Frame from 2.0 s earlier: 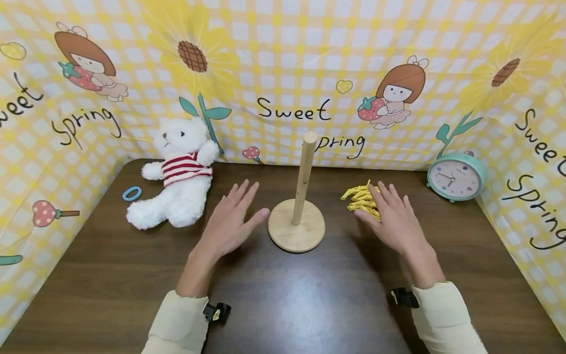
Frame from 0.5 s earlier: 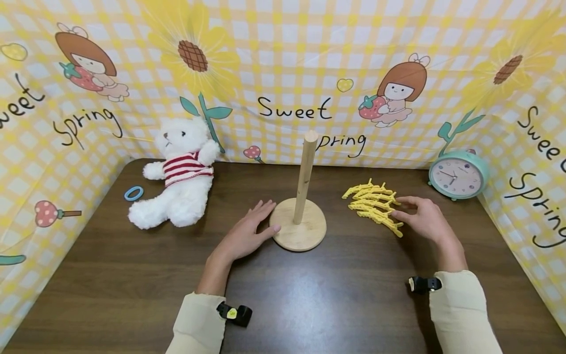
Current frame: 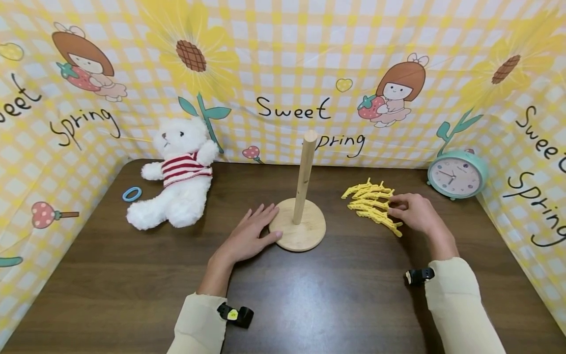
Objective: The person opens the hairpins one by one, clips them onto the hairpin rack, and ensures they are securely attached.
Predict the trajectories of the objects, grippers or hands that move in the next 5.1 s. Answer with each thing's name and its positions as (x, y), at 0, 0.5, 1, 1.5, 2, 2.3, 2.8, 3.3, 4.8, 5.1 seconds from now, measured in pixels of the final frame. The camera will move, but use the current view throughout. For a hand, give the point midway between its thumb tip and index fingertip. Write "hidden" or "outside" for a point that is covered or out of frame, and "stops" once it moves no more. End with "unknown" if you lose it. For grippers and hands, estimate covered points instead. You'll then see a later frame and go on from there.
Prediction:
yellow branch-shaped hairpin: (369, 203) (369, 202) (371, 202) (371, 200) (373, 195) (371, 194) (362, 188) (355, 186) (334, 192) (330, 194)
right hand: (376, 204) (375, 201) (374, 202) (377, 198) (379, 195) (377, 192) (368, 191) (362, 189) (344, 197) (338, 201)

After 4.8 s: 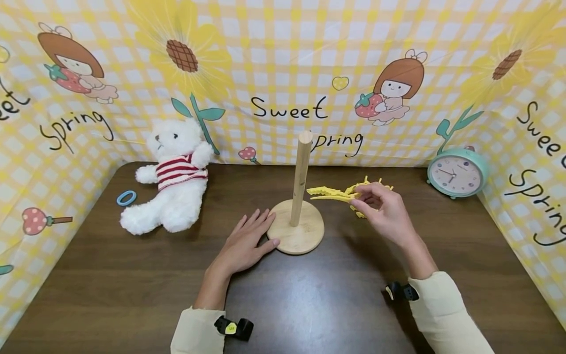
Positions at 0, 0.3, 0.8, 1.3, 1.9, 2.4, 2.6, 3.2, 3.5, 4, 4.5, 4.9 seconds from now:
yellow branch-shaped hairpin: (332, 194) (328, 196) (319, 199) (310, 201) (302, 205) (297, 207) stops
right hand: (342, 198) (336, 202) (326, 205) (313, 207) (306, 210) (304, 210) (305, 210) (305, 209) (312, 207) (337, 203) (358, 205) (376, 208)

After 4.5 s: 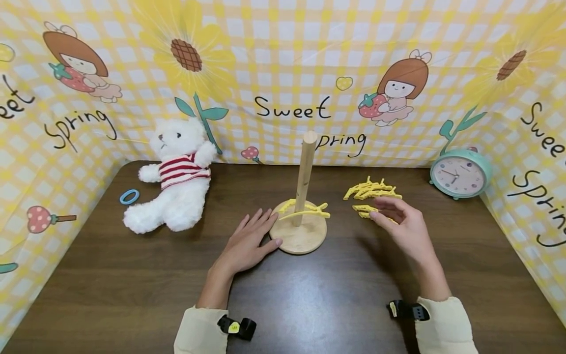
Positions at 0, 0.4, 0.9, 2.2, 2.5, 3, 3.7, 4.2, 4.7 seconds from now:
yellow branch-shaped hairpin: (364, 215) (364, 215) (364, 215) (381, 221) (380, 218) (378, 211) (371, 195) (347, 196) (330, 194)
right hand: (361, 206) (379, 208) (387, 216) (387, 230) (389, 227) (388, 216) (383, 200) (362, 203) (342, 201)

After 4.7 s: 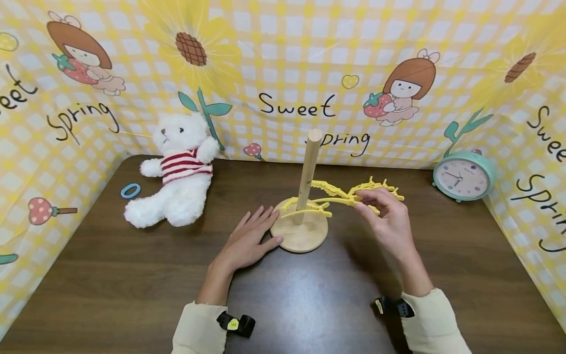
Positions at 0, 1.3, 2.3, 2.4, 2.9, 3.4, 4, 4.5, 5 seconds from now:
yellow branch-shaped hairpin: (333, 194) (307, 192) stops
right hand: (344, 201) (319, 196) (318, 195) (318, 195) (323, 195) (340, 199) (360, 206) (375, 208) (382, 211)

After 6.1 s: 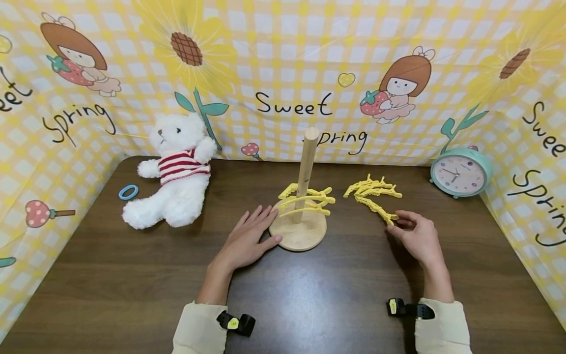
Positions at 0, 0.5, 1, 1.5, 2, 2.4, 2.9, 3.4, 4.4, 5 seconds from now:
yellow branch-shaped hairpin: (376, 207) (377, 199) (376, 194) (367, 191) (357, 189) (347, 184) (332, 178) (312, 179) stops
right hand: (380, 219) (381, 209) (385, 200) (381, 195) (369, 197) (360, 191) (346, 183) (329, 184) (323, 180) (325, 180)

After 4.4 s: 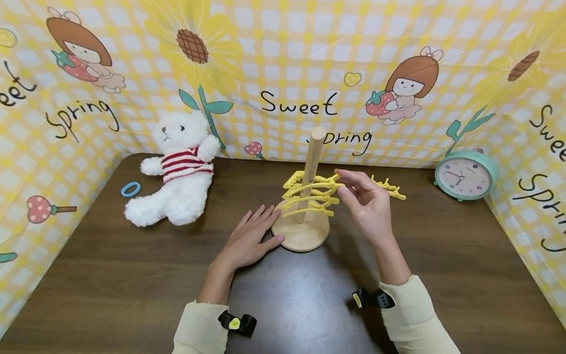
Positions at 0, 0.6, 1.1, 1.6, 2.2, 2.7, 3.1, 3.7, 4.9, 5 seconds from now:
right hand: (327, 180) (329, 181) (347, 181) (368, 176) (384, 178) (387, 182) (385, 186) (385, 192) stops

